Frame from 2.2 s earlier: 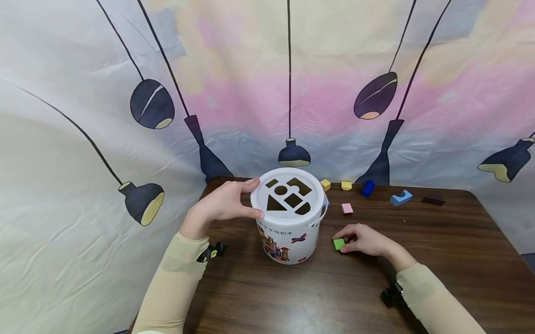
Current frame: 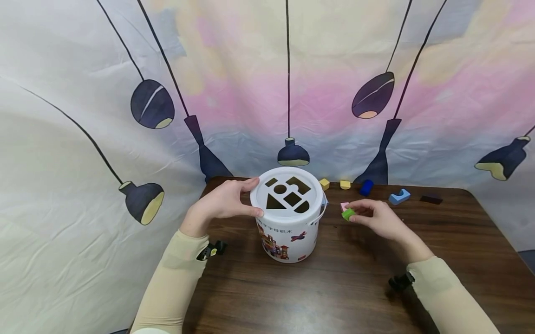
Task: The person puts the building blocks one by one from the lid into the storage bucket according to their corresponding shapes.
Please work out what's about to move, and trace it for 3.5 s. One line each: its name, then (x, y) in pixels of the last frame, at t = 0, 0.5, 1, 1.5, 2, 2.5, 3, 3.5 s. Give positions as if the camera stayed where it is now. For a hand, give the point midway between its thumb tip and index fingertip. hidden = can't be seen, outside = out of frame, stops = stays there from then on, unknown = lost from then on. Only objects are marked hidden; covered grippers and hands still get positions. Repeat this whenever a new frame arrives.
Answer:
green block: (348, 214) (344, 179) (304, 171) (288, 170) (271, 178) hidden hidden hidden
right hand: (342, 213) (338, 178) (299, 170) (281, 170) (263, 178) (263, 182) (279, 171) (301, 167)

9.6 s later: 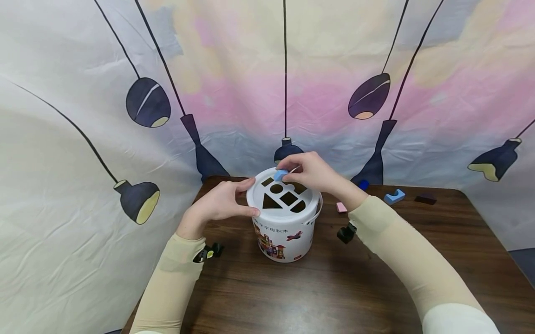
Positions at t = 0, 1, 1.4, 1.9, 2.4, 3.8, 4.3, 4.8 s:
small light blue block: (281, 175) (268, 179) (267, 180) (268, 180) hidden hidden hidden hidden
right hand: (273, 174) (260, 178) (259, 179) (260, 179) (261, 178) (388, 185) (415, 195) (420, 195)

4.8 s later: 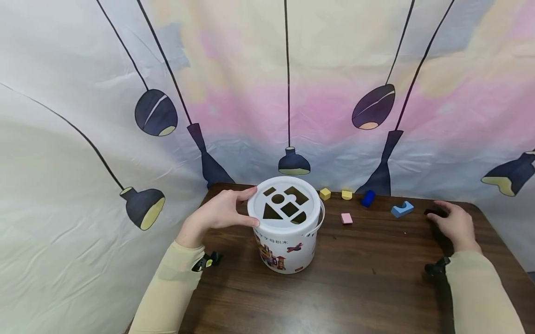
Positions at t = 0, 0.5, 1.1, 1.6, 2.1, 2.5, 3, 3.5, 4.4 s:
dark brown triangular block: (436, 212) (436, 213) (438, 215) (437, 216) (428, 211) (408, 200) (387, 196) (348, 196) (277, 203)
right hand: (429, 208) (426, 212) (434, 214) (436, 217) (428, 210) (409, 199) (386, 194) (353, 192) (281, 201)

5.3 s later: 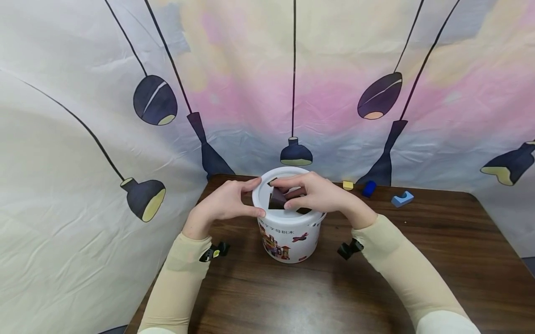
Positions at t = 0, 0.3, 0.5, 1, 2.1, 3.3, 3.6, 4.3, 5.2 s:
right hand: (271, 195) (269, 197) (269, 199) (269, 200) (292, 187) (389, 191) (397, 193) (402, 197) (401, 200)

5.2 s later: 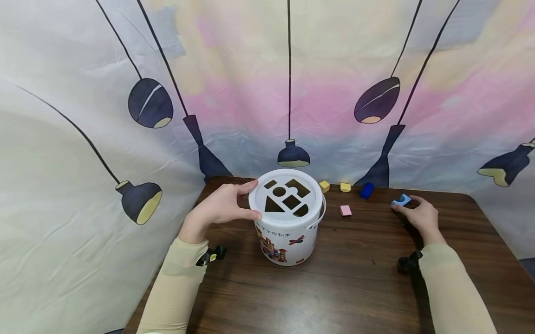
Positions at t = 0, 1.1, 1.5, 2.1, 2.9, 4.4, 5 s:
light blue arch block: (401, 201) (378, 187) (366, 187) (339, 181) (311, 184) (297, 186) hidden
right hand: (399, 201) (373, 186) (360, 185) (336, 180) (306, 182) (291, 184) (292, 185)

